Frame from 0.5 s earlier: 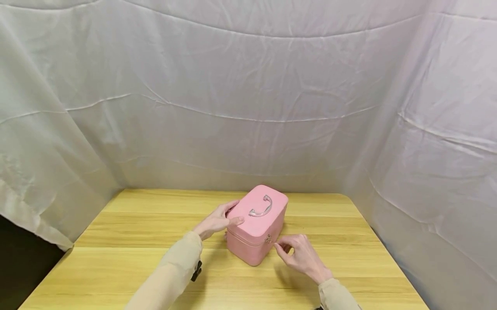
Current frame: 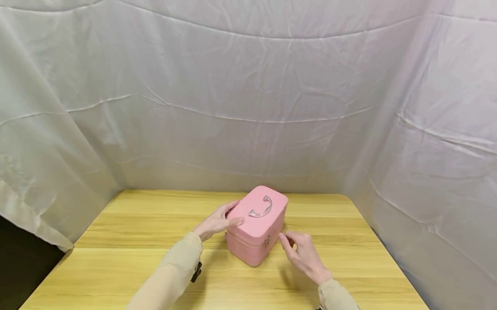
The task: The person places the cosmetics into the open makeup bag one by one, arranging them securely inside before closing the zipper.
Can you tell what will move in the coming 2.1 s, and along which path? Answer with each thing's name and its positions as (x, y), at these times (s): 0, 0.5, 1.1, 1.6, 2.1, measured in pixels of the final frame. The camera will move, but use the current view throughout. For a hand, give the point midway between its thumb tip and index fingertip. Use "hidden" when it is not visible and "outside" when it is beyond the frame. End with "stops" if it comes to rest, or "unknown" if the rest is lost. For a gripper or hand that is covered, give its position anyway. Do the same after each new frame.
right hand: (283, 241) (274, 227) (271, 227) (269, 224) (270, 222)

